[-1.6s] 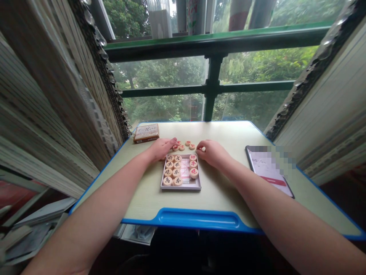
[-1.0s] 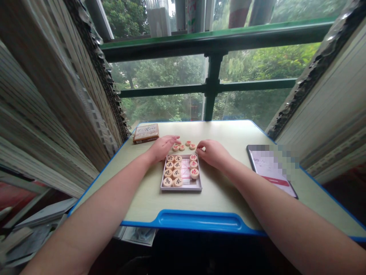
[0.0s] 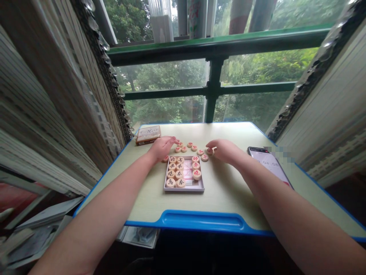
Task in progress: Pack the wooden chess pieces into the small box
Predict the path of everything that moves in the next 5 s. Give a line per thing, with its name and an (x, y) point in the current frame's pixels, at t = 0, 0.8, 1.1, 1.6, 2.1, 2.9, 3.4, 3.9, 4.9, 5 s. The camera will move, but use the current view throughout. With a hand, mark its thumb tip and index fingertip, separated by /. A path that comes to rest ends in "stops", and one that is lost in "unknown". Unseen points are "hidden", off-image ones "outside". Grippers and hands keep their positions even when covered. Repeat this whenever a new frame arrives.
left hand: (176, 136)/(180, 144) (177, 138)/(178, 146) (170, 144)/(165, 152) (170, 156)/(169, 155) (176, 148)/(175, 150) (175, 158)/(177, 158) (176, 156)/(177, 155) (182, 153)/(177, 158) (177, 147)/(168, 156) (177, 148)/(167, 159)
right hand: (214, 151)/(206, 147) (206, 155)/(203, 151) (206, 154)/(201, 150) (205, 155)/(200, 151) (204, 151)/(203, 151) (201, 155)/(199, 159) (203, 149)/(198, 149) (204, 151)/(201, 152) (200, 154)/(197, 155) (199, 153)/(197, 154)

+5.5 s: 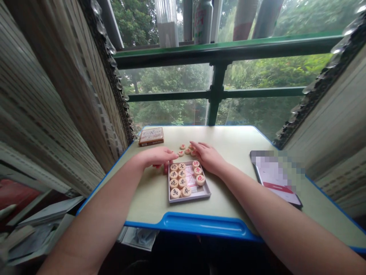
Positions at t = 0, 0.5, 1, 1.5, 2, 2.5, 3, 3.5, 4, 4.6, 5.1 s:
round wooden chess piece, red character: hidden hidden hidden hidden (200, 151) (194, 159) (190, 179) (192, 186) (194, 188) stops
left hand: (183, 158)/(170, 165) (184, 160)/(172, 165) (181, 162)/(171, 165) (172, 160)/(163, 163) (181, 159)/(171, 165) (179, 157)/(169, 164) (178, 159)/(169, 165) (183, 156)/(170, 164) (182, 153)/(170, 163) (183, 152)/(171, 163) (182, 150)/(171, 163)
right hand: (195, 152)/(189, 141) (194, 152)/(188, 152) (198, 148)/(195, 147) (200, 148)/(199, 149) (198, 149)/(198, 144) (193, 162)/(194, 159) (192, 180)/(188, 181) (195, 178)/(190, 183) (193, 188)/(196, 187) (192, 189)/(195, 188) (194, 189)/(195, 192)

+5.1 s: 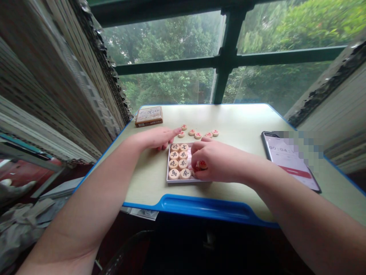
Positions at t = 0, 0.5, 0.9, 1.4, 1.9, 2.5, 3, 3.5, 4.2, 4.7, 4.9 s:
round wooden chess piece, red character: (197, 171) (197, 172) (198, 172) (204, 172) stops
left hand: (183, 129)/(171, 144) (184, 131)/(172, 144) (184, 135)/(172, 145) (185, 137)/(173, 146) (183, 141)/(171, 146) (176, 131)/(172, 135) (173, 130)/(179, 128) (180, 131)/(186, 127) (184, 122)/(186, 128) (184, 125)/(184, 132) (180, 127)/(181, 130)
right hand: (196, 172)/(197, 174) (197, 172)/(195, 176) (199, 173)/(198, 179) (204, 174)/(203, 177) (205, 166)/(201, 165) (202, 151)/(198, 152) (210, 133)/(208, 134) (208, 143)/(205, 141) (209, 142)/(207, 138) (209, 133)/(206, 130) (211, 130)/(209, 127)

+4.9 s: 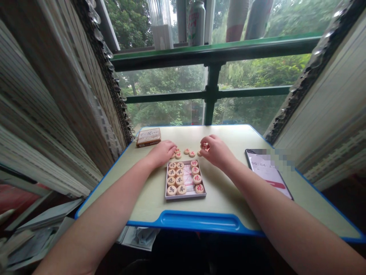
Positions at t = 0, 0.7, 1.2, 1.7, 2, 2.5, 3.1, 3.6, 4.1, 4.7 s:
round wooden chess piece, red character: hidden hidden hidden hidden (195, 151) (199, 146) (204, 163) (206, 183) (205, 180) (198, 190)
round wooden chess piece, red character: hidden (171, 156) (171, 154) (180, 153) (182, 156) (184, 157) (180, 153) (182, 153) stops
left hand: (176, 147)/(177, 149) (169, 155)/(175, 149) (172, 158)/(176, 151) (182, 156)/(183, 153) (185, 159)/(185, 157) (187, 160)/(186, 156) (184, 155)/(181, 153) (185, 155)/(182, 153) stops
right hand: (202, 150)/(200, 147) (201, 158)/(195, 157) (197, 151)/(188, 149) (191, 153)/(192, 153) (194, 152)/(193, 151) (199, 148)/(198, 148) (205, 167)/(205, 162) (206, 187)/(208, 187) (204, 187)/(202, 183) (200, 194)/(198, 193)

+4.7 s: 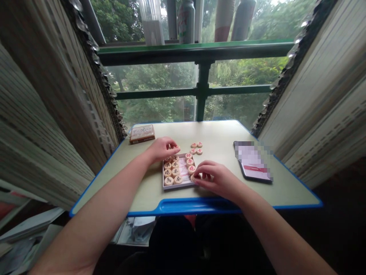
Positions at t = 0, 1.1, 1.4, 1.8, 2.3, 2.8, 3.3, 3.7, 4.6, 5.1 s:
round wooden chess piece, red character: (177, 149) (181, 154) (183, 155) (183, 157) stops
left hand: (180, 149)/(176, 149) (184, 156)/(182, 152) (186, 159)/(185, 155) (186, 158)/(181, 156) (185, 159)/(180, 157) (185, 159)/(181, 156) (178, 157)/(180, 161) (178, 157)/(181, 160) (170, 143)/(171, 145) (171, 148)/(176, 147)
right hand: (195, 180)/(193, 180) (199, 179)/(194, 181) (202, 180)/(197, 182) (201, 181)/(197, 183) (201, 181)/(197, 183) (200, 180)/(197, 183) (200, 181)/(197, 182) (199, 179)/(197, 183) (205, 162)/(200, 162) (202, 160)/(197, 153)

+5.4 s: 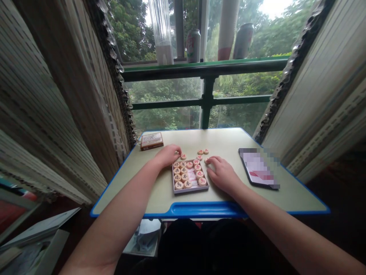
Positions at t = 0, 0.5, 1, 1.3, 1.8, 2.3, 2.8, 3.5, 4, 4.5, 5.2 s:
round wooden chess piece, red character: (207, 162) (207, 163) (208, 167) (209, 165) (208, 165) (191, 162) (190, 162) stops
round wooden chess piece, red character: hidden hidden (180, 154) (179, 155) (178, 153) (178, 153) (177, 153) (177, 153) (178, 153) (186, 150) (185, 157)
left hand: (179, 155)/(180, 155) (179, 155)/(180, 155) (181, 156)/(178, 154) (181, 156)/(178, 154) (182, 153)/(179, 152) (180, 153)/(177, 152) (179, 154)/(177, 153) (179, 153)/(177, 152) (178, 153)/(177, 152) (187, 151)/(185, 149) (184, 156)/(183, 155)
right hand: (209, 167)/(206, 163) (208, 167)/(204, 161) (208, 166)/(209, 164) (209, 168)/(206, 162) (205, 165)/(205, 162) (188, 164)/(190, 161) (187, 165)/(188, 163) (188, 166)/(188, 162) (186, 165)/(188, 163) (193, 155)/(190, 154) (191, 161)/(190, 162)

